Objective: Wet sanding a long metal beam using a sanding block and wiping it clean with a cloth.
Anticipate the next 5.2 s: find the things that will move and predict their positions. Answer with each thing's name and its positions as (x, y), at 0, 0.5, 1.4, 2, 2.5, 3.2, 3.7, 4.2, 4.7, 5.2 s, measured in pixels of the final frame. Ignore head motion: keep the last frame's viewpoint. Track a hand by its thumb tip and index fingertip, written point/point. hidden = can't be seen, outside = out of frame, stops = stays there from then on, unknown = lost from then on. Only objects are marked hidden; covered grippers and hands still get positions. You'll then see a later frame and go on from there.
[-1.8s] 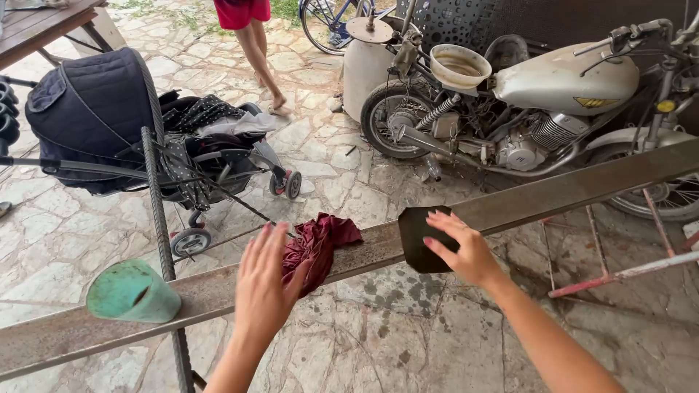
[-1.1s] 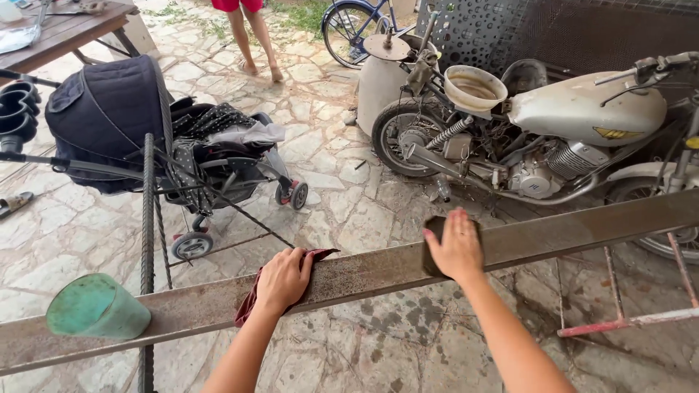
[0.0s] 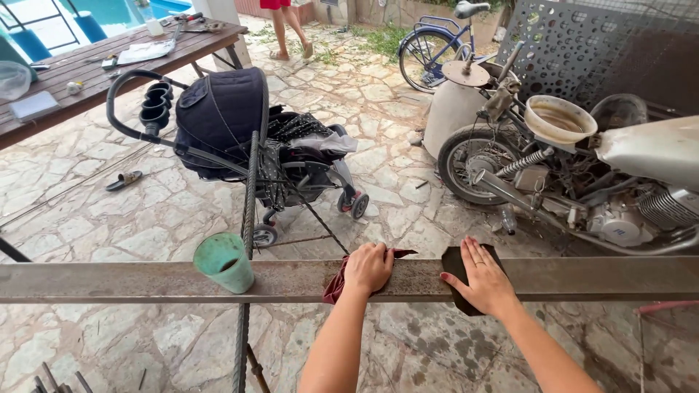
dark sandpaper pad: (470, 278) (533, 283) (497, 288) (554, 283) (506, 285) (475, 269) (444, 280) (454, 289) (486, 281) (472, 270)
left hand: (393, 253)/(382, 258) (393, 250)/(382, 259) (392, 253)/(380, 259) (391, 254)/(379, 260) (391, 250)/(380, 258) (388, 251)/(380, 254) (388, 250)/(380, 259) (384, 247)/(375, 255) (373, 244)/(365, 246) (372, 245)/(364, 247)
right hand: (439, 277)/(461, 244) (501, 265)/(540, 246) (460, 289)/(485, 258) (514, 273)/(548, 250) (469, 277)/(501, 249) (441, 257)/(475, 236) (406, 282)/(436, 243) (422, 295)/(436, 252) (453, 281)/(471, 241) (439, 266)/(460, 235)

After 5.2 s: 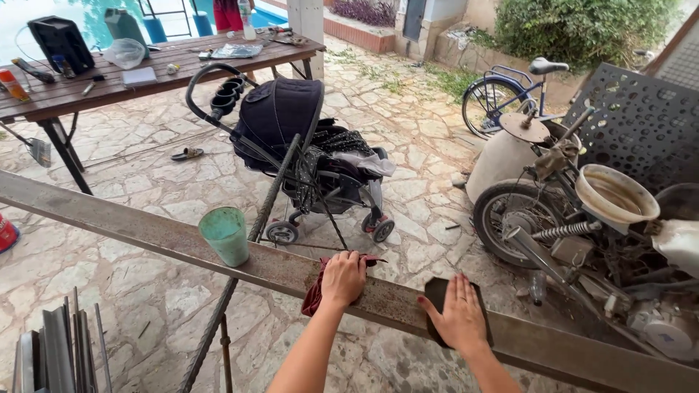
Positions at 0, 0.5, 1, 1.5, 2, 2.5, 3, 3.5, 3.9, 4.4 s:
dark sandpaper pad: (454, 312) (531, 327) (525, 332) (469, 321) (424, 328) (431, 333) (441, 308) (419, 311) (430, 327) (468, 341)
right hand: (420, 297)/(454, 274) (495, 301)/(540, 296) (482, 311)/(525, 298) (424, 310)/(467, 284) (377, 336)/(410, 286) (386, 340)/(416, 292) (401, 295)/(435, 269) (378, 303)/(411, 269) (387, 324)/(418, 284) (428, 328)/(459, 295)

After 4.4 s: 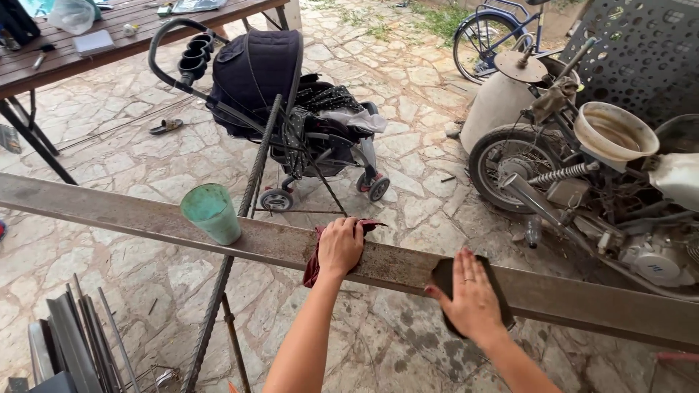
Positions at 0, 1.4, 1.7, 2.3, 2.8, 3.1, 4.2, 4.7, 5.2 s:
dark sandpaper pad: (470, 295) (534, 297) (505, 309) (554, 321) (554, 279) (543, 314) (455, 267) (429, 273) (448, 284)
right hand: (429, 286)/(459, 251) (484, 282)/(524, 256) (455, 302)/(491, 268) (515, 327)/(527, 284) (524, 268)/(542, 242) (513, 312)/(538, 267) (428, 260)/(459, 230) (398, 275)/(426, 234) (425, 292)/(434, 242)

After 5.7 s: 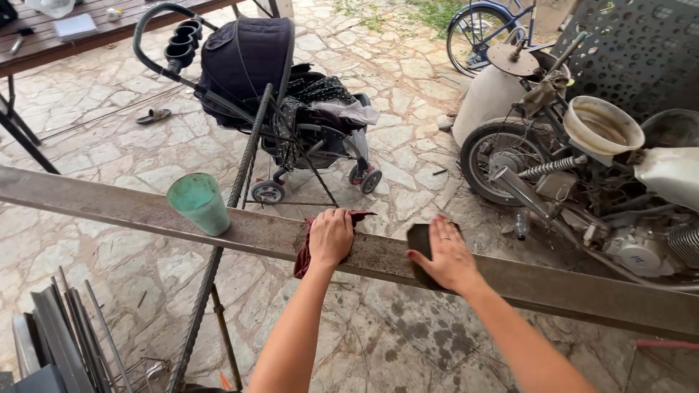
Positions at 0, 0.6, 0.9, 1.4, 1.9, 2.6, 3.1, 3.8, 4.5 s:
dark sandpaper pad: (435, 255) (416, 280) (408, 263) (415, 276) (441, 266) (409, 280) (436, 286) (423, 256) (422, 271)
right hand: (406, 258)/(432, 223) (382, 292)/(407, 244) (374, 268)/(404, 228) (382, 274)/(408, 232) (412, 262)/(442, 225) (377, 278)/(405, 236) (395, 287)/(429, 246) (388, 246)/(426, 218) (390, 264)/(422, 227)

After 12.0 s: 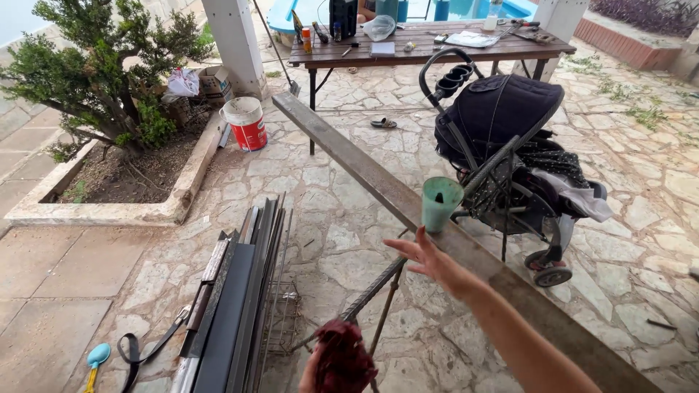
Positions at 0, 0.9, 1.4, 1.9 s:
maroon cloth: (343, 356) outside outside outside
left hand: (318, 343)/(347, 333) outside outside outside
right hand: (423, 231)/(381, 238) outside outside outside

